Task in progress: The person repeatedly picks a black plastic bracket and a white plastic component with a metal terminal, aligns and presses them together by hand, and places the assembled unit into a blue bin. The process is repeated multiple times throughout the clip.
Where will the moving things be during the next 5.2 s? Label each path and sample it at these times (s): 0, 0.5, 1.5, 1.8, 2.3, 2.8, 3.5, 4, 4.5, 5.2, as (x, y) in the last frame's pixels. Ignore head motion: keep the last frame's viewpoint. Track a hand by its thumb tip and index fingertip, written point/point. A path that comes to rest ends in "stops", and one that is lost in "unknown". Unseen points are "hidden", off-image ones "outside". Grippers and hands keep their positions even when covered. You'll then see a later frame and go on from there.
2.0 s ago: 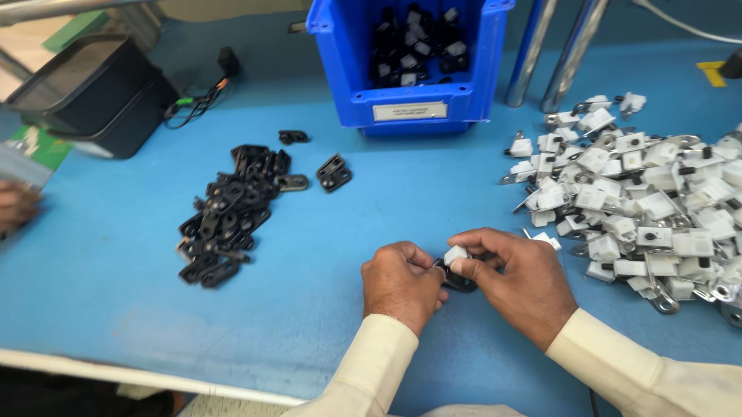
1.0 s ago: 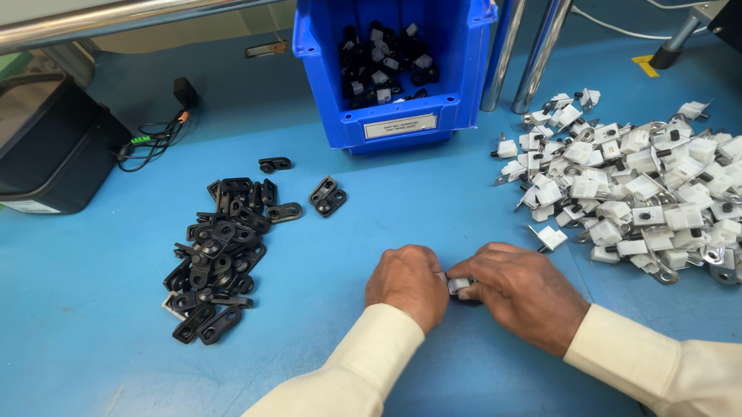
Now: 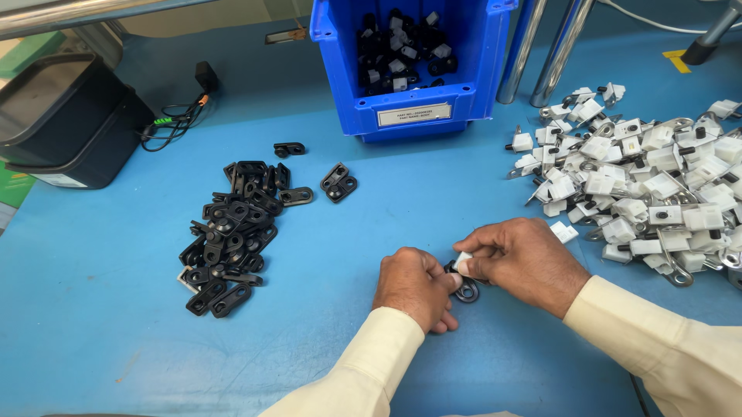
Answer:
black plastic bracket: (464, 288) (468, 287) (439, 270) (430, 265) (436, 274) (444, 281) (449, 260) (461, 259) (458, 254) (450, 250)
white plastic component with metal terminal: (463, 263) (461, 262) (465, 259) (437, 265) (444, 272) (452, 280) (443, 266) (455, 265) (452, 262) (448, 259)
left hand: (458, 277)/(449, 289) (459, 275)/(455, 291) (469, 283)/(463, 293) (447, 275)/(434, 275) (453, 284)/(443, 265) (458, 297)/(447, 265) (449, 276)/(435, 255) (462, 278)/(452, 251) (462, 271)/(451, 250) (460, 266)/(447, 248)
right hand: (459, 265)/(460, 251) (459, 263)/(467, 255) (459, 260)/(466, 259) (460, 233)/(461, 263) (451, 258)/(455, 283) (456, 264)/(468, 287) (479, 259)/(463, 273) (472, 250)/(467, 269) (470, 253)/(465, 274) (467, 262)/(461, 275)

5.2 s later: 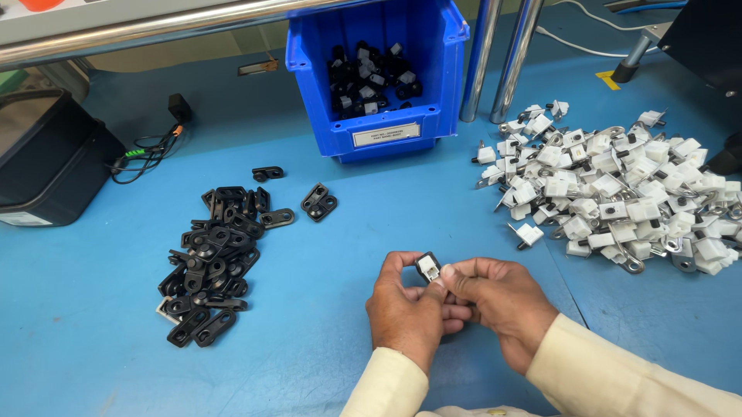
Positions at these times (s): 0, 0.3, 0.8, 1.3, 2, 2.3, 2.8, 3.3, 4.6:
black plastic bracket: (430, 261) (427, 259) (431, 258) (442, 277) (446, 264) (443, 262) (447, 265) (441, 277) (456, 281)
white plastic component with metal terminal: (429, 270) (426, 266) (427, 262) (446, 272) (443, 261) (443, 262) (445, 266) (448, 276) (454, 274)
left hand: (441, 275)/(427, 259) (439, 268)/(423, 257) (442, 264)/(423, 257) (437, 266)/(440, 271) (439, 262)/(439, 275) (435, 261)/(438, 273) (439, 263)/(438, 277) (444, 275)/(438, 286) (448, 270)/(444, 281)
right hand: (447, 270)/(442, 285) (459, 257)/(444, 273) (454, 264)/(447, 279) (449, 247)/(446, 267) (454, 251)/(453, 272) (464, 249)/(454, 274) (464, 254)/(453, 277) (467, 255)/(455, 278) (466, 286)/(454, 264)

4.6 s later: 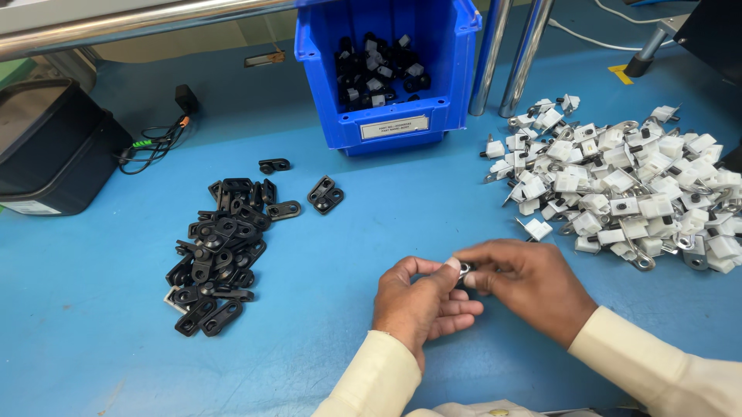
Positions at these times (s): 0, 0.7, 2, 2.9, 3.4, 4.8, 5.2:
black plastic bracket: (461, 276) (451, 303) hidden hidden hidden hidden hidden
white plastic component with metal terminal: (459, 269) (446, 293) hidden hidden hidden hidden hidden
black plastic bracket: (320, 190) (320, 190) (354, 221) (363, 234) (437, 268) (436, 267) (480, 285)
black plastic bracket: (329, 202) (329, 202) (374, 225) (336, 265) stops
white plastic component with metal terminal: (537, 229) (537, 229) (489, 248) (491, 270) (492, 284) (502, 267) (487, 266)
left hand: (453, 264)/(449, 275) (444, 309)/(434, 298) (356, 220)/(350, 212) (360, 234)/(352, 223) (436, 264)/(432, 249) (422, 256)/(413, 258) (464, 271)/(451, 275)
right hand: (471, 281)/(459, 259) (455, 287)/(449, 288) (510, 252)/(490, 256) (442, 237)/(441, 217) (488, 300)/(483, 271) (500, 275)/(502, 252) (486, 274)/(484, 254)

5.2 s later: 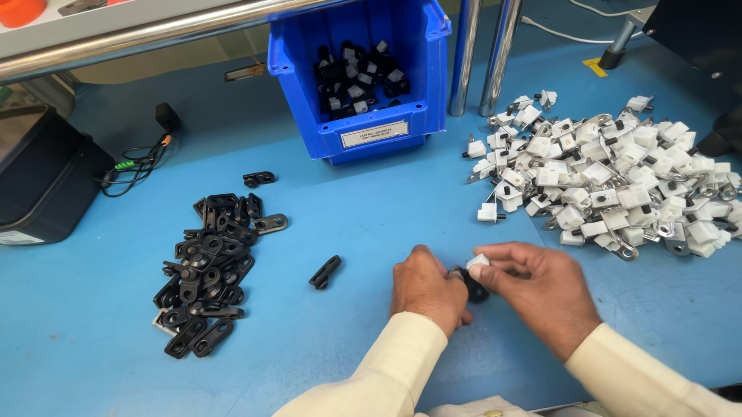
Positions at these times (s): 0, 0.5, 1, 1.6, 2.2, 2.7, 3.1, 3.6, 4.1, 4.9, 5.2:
black plastic bracket: (471, 285) (456, 284) (452, 290) (449, 282) (458, 284) (456, 288) (453, 285) (441, 279) stops
white plastic component with metal terminal: (478, 265) (464, 271) (456, 283) (452, 273) (453, 264) (449, 269) (450, 269) (441, 261) (437, 272) (434, 276) (447, 278)
left hand: (456, 272)/(444, 276) (450, 280)/(444, 293) (436, 275)/(443, 290) (471, 297)/(451, 307) (449, 276)/(453, 295) (451, 279)/(452, 297) (457, 279)/(448, 291) (450, 282)/(440, 291) (451, 288)/(434, 268) (442, 289)/(428, 266) (449, 299)/(428, 269)
right hand: (478, 273)/(475, 253) (466, 282)/(468, 252) (461, 294)/(455, 269) (453, 277)/(447, 256) (451, 264)/(447, 252) (442, 264)/(451, 260) (441, 258)/(451, 270) (430, 261)/(445, 266) (443, 257)/(457, 280) (446, 270)/(448, 291) (445, 275)/(447, 271)

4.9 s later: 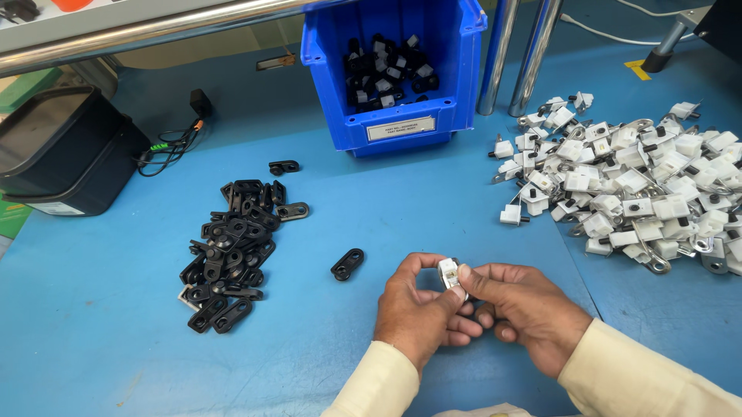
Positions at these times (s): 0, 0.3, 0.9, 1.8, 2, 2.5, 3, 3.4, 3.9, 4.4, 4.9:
black plastic bracket: (454, 279) (456, 282) (457, 292) (446, 291) (455, 285) (460, 289) (449, 283) (455, 278) (445, 265) (459, 285) (465, 273)
white plastic component with metal terminal: (450, 275) (463, 278) (466, 283) (443, 283) (449, 280) (451, 283) (439, 280) (446, 275) (440, 267) (460, 289) (458, 275)
left hand: (457, 289)/(444, 264) (464, 299)/(445, 268) (458, 293)/(451, 277) (450, 294)/(438, 284) (464, 300)/(451, 275) (460, 297)/(446, 272) (448, 289)/(439, 267) (455, 282)/(443, 261) (450, 273)/(434, 255) (464, 288)/(454, 286) (453, 264)/(461, 280)
right hand: (463, 269)/(463, 291) (461, 274)/(464, 271) (465, 277)/(466, 276) (448, 273)/(461, 294) (455, 272)/(469, 295) (464, 278)/(462, 292) (467, 280)/(461, 285) (470, 273)/(461, 286) (465, 264)/(455, 274) (464, 269)/(464, 270) (472, 260)/(471, 284)

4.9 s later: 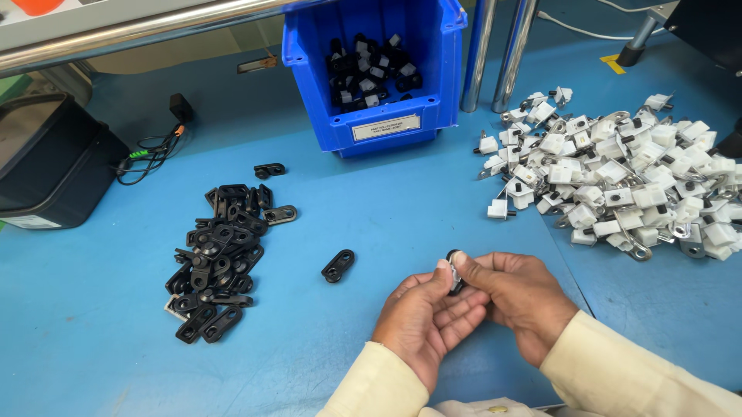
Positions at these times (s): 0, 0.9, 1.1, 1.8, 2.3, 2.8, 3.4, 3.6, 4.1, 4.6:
black plastic bracket: (456, 269) (449, 261) (447, 268) (451, 270) (453, 273) (448, 278) (447, 280) (445, 283) (453, 285) (454, 277)
left hand: (444, 260)/(452, 276) (442, 258)/(445, 276) (440, 262)/(444, 277) (448, 271)/(448, 287) (453, 274)/(448, 287) (457, 280)/(448, 290) (457, 279)/(447, 291) (453, 280)/(445, 292) (447, 281)/(442, 294) (447, 284)/(437, 273)
right hand: (462, 256)/(462, 280) (467, 262)/(459, 273) (466, 249)/(455, 275) (459, 257)/(461, 280) (473, 257)/(466, 272) (460, 254)/(464, 280) (453, 259)/(459, 275) (454, 264)/(453, 272) (466, 287)/(453, 271) (468, 274)/(459, 266)

